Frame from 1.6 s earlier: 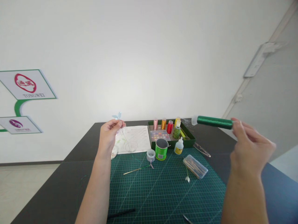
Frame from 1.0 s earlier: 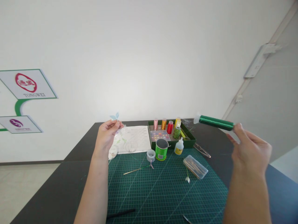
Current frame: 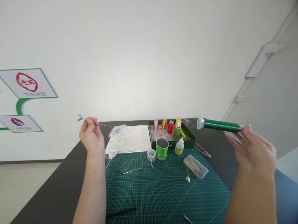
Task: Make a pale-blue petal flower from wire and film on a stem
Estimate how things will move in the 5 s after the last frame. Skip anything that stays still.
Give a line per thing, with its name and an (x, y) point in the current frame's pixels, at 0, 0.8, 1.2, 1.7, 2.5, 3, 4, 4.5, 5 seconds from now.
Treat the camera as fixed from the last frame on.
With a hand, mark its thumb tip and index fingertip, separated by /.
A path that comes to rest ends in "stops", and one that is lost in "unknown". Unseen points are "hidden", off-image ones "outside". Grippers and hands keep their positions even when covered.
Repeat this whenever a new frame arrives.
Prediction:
pale-blue petal flower: (81, 118) (89, 120) (81, 125) (115, 120) (142, 129) (136, 125) (127, 121) (135, 124) (142, 130)
green thread spool: (220, 126) (174, 162) (168, 165) stops
left hand: (91, 117)/(92, 120) (101, 121)/(97, 125) (99, 124)/(96, 128) (117, 124)/(114, 123) (145, 137)/(143, 138) (139, 132)/(137, 133) (131, 128)/(130, 128) (138, 132)/(137, 132) (145, 137)/(143, 139)
right hand: (241, 125)/(242, 132) (179, 155)/(179, 157) (178, 155)/(179, 158) (147, 185)/(144, 185) (145, 149)/(141, 148) (185, 134)/(183, 135) unknown

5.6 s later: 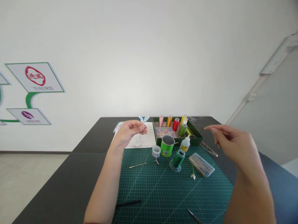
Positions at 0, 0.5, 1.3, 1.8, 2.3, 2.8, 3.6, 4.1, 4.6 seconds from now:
pale-blue petal flower: (144, 120) (141, 119) (163, 133) (164, 132) (164, 130) (166, 132) (169, 140) (171, 138) (163, 132)
left hand: (147, 128)/(145, 128) (144, 126)/(142, 127) (162, 139)/(160, 141) (163, 138)/(161, 140) (162, 137)/(161, 134) (163, 138)/(163, 137) (161, 142)/(165, 147) (161, 139)/(166, 142) (157, 133)/(160, 136)
right hand: (210, 129)/(205, 129) (251, 137)/(244, 136) (170, 143)/(169, 128) (162, 140)/(161, 145) (167, 138)/(164, 139) (167, 138)/(164, 143) (181, 146)/(172, 145) (174, 139)/(168, 135) (176, 164)/(168, 165)

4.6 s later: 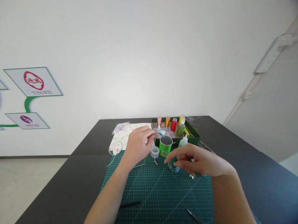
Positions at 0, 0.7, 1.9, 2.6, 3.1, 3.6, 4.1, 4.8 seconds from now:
pale-blue petal flower: (160, 133) (171, 145) (155, 125) (158, 127) (161, 131) (174, 153) (170, 141) (150, 123)
left hand: (154, 134)/(157, 137) (164, 146)/(166, 150) (154, 131)/(154, 131) (153, 131)/(156, 133) (153, 133)/(156, 134) (165, 147)/(167, 150) (159, 141)/(165, 143) (147, 128)/(148, 127)
right hand: (172, 164)/(165, 165) (176, 135)/(167, 130) (177, 140)/(165, 135) (154, 148)/(149, 135) (164, 155)/(154, 149) (181, 142)/(172, 140) (169, 147)/(163, 149) (182, 129)/(182, 126)

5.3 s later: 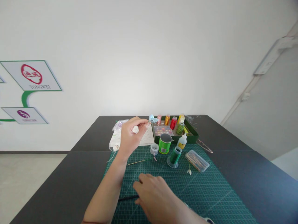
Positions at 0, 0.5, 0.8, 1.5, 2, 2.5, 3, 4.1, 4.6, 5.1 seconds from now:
pale-blue petal flower: (153, 119) (156, 122) (158, 123) (163, 131) (184, 132) (169, 140) (163, 138) (164, 134) (169, 143) (174, 154)
thin black stick: (126, 198) (131, 198) (161, 180) (168, 172) stops
left hand: (149, 123)/(150, 126) (150, 125)/(153, 126) (153, 126)/(155, 128) (156, 135)/(161, 136) (176, 134)/(180, 136) (162, 143)/(164, 146) (157, 142)/(159, 144) (156, 133)/(160, 136) (160, 141)/(165, 146) (166, 148)/(171, 153)
right hand: (137, 204)/(138, 195) (152, 197)/(146, 196) (182, 186)/(174, 186) (155, 157)/(153, 159) (111, 222)/outside (171, 172)/(167, 176) (169, 159)/(167, 165) (169, 150)/(161, 147) (172, 157)/(163, 154) (177, 139)/(168, 136)

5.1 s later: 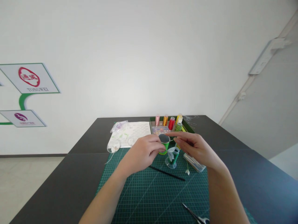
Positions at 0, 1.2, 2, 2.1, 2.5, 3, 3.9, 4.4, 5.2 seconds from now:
pale-blue petal flower: (170, 154) (162, 135) (174, 154) (174, 153) (169, 145) (161, 134) (141, 166) (120, 155) (146, 174)
left hand: (162, 148)/(167, 153) (153, 135)/(158, 137) (165, 148)/(169, 153) (165, 148)/(169, 153) (161, 142)/(165, 146) (155, 136)/(157, 138) (143, 173)/(142, 172) (123, 160)/(122, 160) (144, 182)/(144, 178)
right hand: (174, 139)/(165, 136) (167, 167)/(160, 166) (181, 137)/(172, 135) (178, 136)/(170, 133) (169, 139)/(162, 137) (163, 152)/(156, 149) (157, 188)/(149, 176) (174, 173)/(169, 165) (144, 192)/(141, 174)

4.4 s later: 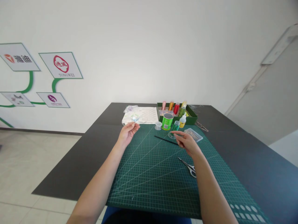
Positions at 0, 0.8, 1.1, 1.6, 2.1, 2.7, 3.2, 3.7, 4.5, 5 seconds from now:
pale-blue petal flower: (135, 120) (153, 131) (152, 130) (152, 132) (153, 133) (160, 122) (169, 130) (172, 130) (162, 114) (164, 118)
left hand: (137, 123)/(135, 124) (152, 134)/(151, 134) (151, 133)/(150, 133) (150, 134)/(150, 135) (148, 134)/(149, 137) (156, 123)/(158, 126) (161, 125)/(164, 130) (166, 126)/(169, 131) (155, 114)/(158, 117) (157, 117)/(160, 120)
right hand: (174, 134)/(170, 133) (151, 141)/(149, 134) (153, 139)/(150, 137) (153, 143)/(148, 139) (154, 144)/(148, 139) (163, 132)/(157, 134) (174, 127)/(164, 127) (174, 115)/(166, 114) (165, 131)/(156, 130) (169, 138)/(160, 140)

